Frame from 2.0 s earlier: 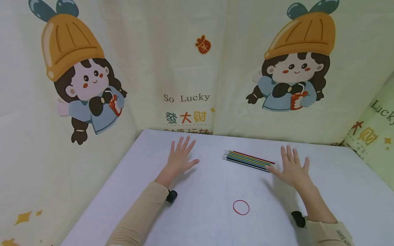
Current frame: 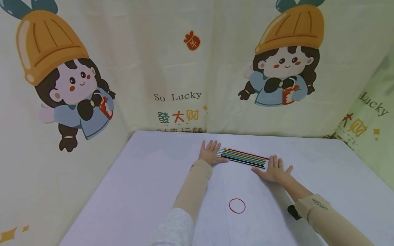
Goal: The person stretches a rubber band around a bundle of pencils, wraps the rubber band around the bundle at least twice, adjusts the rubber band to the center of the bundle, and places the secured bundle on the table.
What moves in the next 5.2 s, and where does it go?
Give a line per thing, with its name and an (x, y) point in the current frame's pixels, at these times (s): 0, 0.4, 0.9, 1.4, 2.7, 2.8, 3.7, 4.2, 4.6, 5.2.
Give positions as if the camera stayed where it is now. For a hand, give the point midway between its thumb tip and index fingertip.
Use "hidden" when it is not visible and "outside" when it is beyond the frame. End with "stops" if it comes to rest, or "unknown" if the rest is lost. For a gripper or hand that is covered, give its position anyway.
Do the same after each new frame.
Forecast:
left hand: (224, 153) (227, 153) (227, 153) (227, 149) (236, 157) (236, 157) (236, 160) (236, 160) (236, 159) (234, 153)

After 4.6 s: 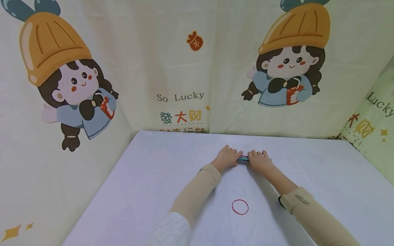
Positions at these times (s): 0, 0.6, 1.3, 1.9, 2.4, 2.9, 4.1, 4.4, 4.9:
bundle of colored pencils: (244, 159) (243, 155) (239, 163) (229, 158) (226, 161) (225, 162) (215, 161) stops
left hand: (239, 160) (237, 154) (235, 162) (224, 161) (221, 162) (221, 163) (210, 163) stops
right hand: (252, 160) (253, 158) (247, 166) (254, 161) (252, 165) (251, 165) (243, 208) (241, 215) (239, 211)

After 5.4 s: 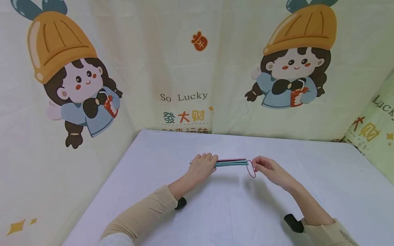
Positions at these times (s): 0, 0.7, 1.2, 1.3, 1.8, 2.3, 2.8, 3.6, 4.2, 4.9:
bundle of colored pencils: (219, 163) (219, 163) (219, 161) (218, 161) (217, 159) (217, 154) (218, 149) (221, 149) (222, 154) (218, 151)
red rubber band: (251, 169) (245, 158) (242, 159) (241, 160) (238, 161) (238, 156) (240, 153) (247, 151) (252, 157) (243, 150)
left hand: (216, 164) (215, 164) (214, 163) (214, 163) (213, 163) (212, 158) (213, 155) (216, 152) (216, 152) (213, 152)
right hand: (254, 168) (251, 161) (246, 168) (245, 169) (241, 173) (239, 173) (244, 164) (256, 149) (249, 153) (250, 151)

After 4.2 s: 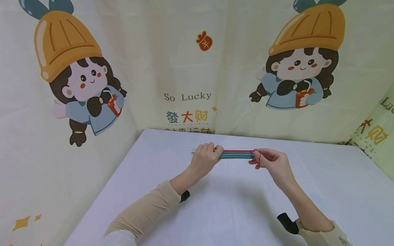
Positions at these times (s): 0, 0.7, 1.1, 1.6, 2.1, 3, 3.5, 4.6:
red rubber band: (257, 159) (248, 151) (244, 150) (246, 150) (251, 150) (257, 161) (258, 164) (252, 163)
right hand: (254, 154) (255, 152) (246, 167) (253, 174) (261, 174) (268, 157) (271, 154) (258, 163)

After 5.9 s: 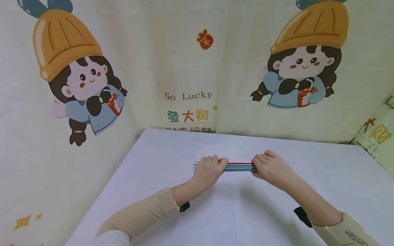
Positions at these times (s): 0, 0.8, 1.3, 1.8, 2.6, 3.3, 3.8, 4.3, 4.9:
bundle of colored pencils: (229, 167) (231, 168) (228, 163) (229, 165) (232, 164) (231, 165) (232, 162) (244, 169) (236, 165)
red rubber band: (253, 167) (250, 169) (250, 164) (251, 167) (253, 166) (249, 165) (245, 162) (245, 163) (246, 165)
left hand: (222, 165) (224, 162) (220, 161) (214, 160) (216, 159) (217, 160) (217, 158) (225, 161) (220, 161)
right hand: (257, 168) (251, 170) (255, 166) (257, 169) (258, 168) (254, 166) (250, 165) (243, 168) (250, 168)

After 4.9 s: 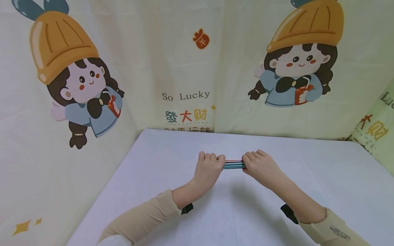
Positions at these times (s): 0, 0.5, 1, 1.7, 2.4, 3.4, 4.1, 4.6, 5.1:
bundle of colored pencils: (233, 164) (235, 163) (233, 164) (231, 162) (233, 163) (233, 163) (235, 163) (229, 160) (227, 159)
red rubber band: (243, 164) hidden hidden (237, 161) hidden hidden hidden (229, 160) (227, 159)
right hand: (247, 167) (242, 165) (244, 168) (241, 163) (241, 165) (239, 165) (235, 165) (237, 160) (240, 161)

